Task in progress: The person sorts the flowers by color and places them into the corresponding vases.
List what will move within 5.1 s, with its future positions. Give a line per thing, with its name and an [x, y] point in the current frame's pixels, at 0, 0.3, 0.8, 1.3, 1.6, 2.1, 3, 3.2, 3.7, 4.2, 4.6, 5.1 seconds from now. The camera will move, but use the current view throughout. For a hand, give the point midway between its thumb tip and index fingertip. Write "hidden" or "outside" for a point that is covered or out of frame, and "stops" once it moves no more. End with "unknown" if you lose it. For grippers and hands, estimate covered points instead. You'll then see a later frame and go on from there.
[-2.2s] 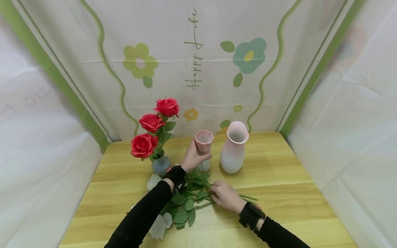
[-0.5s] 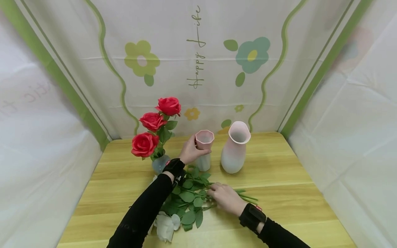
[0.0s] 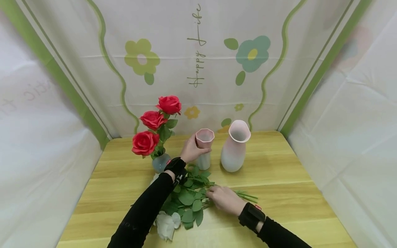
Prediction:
small white rose: [191, 191] [195, 191] [210, 187] [220, 188] [221, 188] [225, 174] [249, 144] [240, 144] [253, 136] [264, 125] [265, 115] [265, 108]
right hand: [209, 200] [215, 197] [229, 188] [239, 188] [241, 189] [244, 183] [249, 166] [247, 166] [244, 159] [249, 140] [248, 129] [245, 121]

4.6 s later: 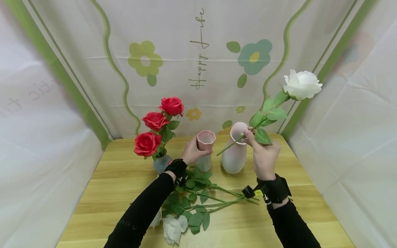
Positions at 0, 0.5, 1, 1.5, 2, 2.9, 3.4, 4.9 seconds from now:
small white rose: [267, 117] [267, 110] [233, 106] [205, 110] [199, 115] [196, 125] stops
right hand: [250, 131] [247, 123] [221, 123] [205, 128] [205, 133] [215, 159] [220, 201] [216, 208]

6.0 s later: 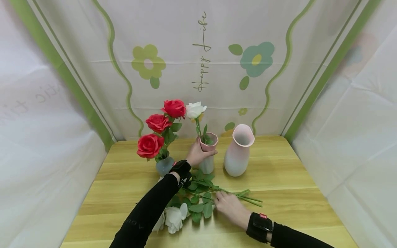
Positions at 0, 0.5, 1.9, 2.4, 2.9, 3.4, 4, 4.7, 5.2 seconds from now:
white rose with round tag: [202, 205] [208, 200] [220, 185] [224, 173] [232, 163] [243, 149] [263, 138] [285, 134] [281, 121]
right hand: [221, 203] [227, 197] [235, 182] [235, 176] [237, 169] [240, 162] [250, 153] [264, 140] [256, 126]

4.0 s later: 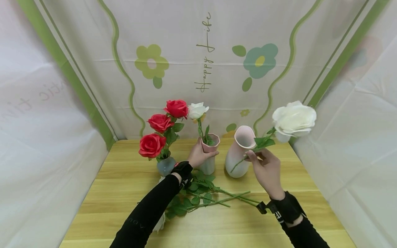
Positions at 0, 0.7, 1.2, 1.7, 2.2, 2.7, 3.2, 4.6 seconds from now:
white rose with round tag: [265, 140] [288, 137] [284, 123] [256, 119] [226, 118] [217, 114] [214, 115] [215, 126]
right hand: [252, 155] [267, 142] [259, 127] [240, 131] [221, 134] [216, 132] [213, 134] [213, 181]

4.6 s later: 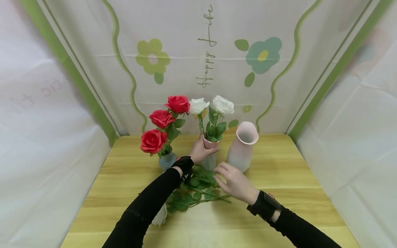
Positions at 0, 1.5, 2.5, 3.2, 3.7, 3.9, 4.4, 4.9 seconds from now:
large white rose: [193, 203] [192, 204] [201, 196] [214, 193] [222, 181] [224, 179] [226, 171] [239, 151]
right hand: [214, 178] [207, 205] [218, 199] [232, 189] [242, 179] [244, 178] [247, 173] [249, 166]

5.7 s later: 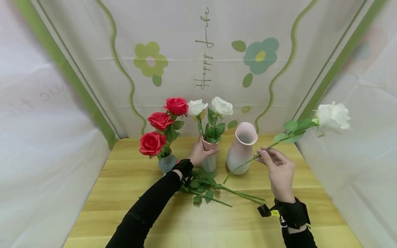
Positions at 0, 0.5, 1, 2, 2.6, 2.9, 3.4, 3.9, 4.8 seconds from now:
large white rose: [284, 138] [292, 134] [304, 131] [282, 122] [227, 111] [217, 111] [218, 120] [212, 130] [214, 130]
right hand: [263, 153] [266, 143] [272, 133] [253, 129] [217, 129] [211, 129] [211, 137] [214, 146] [207, 183]

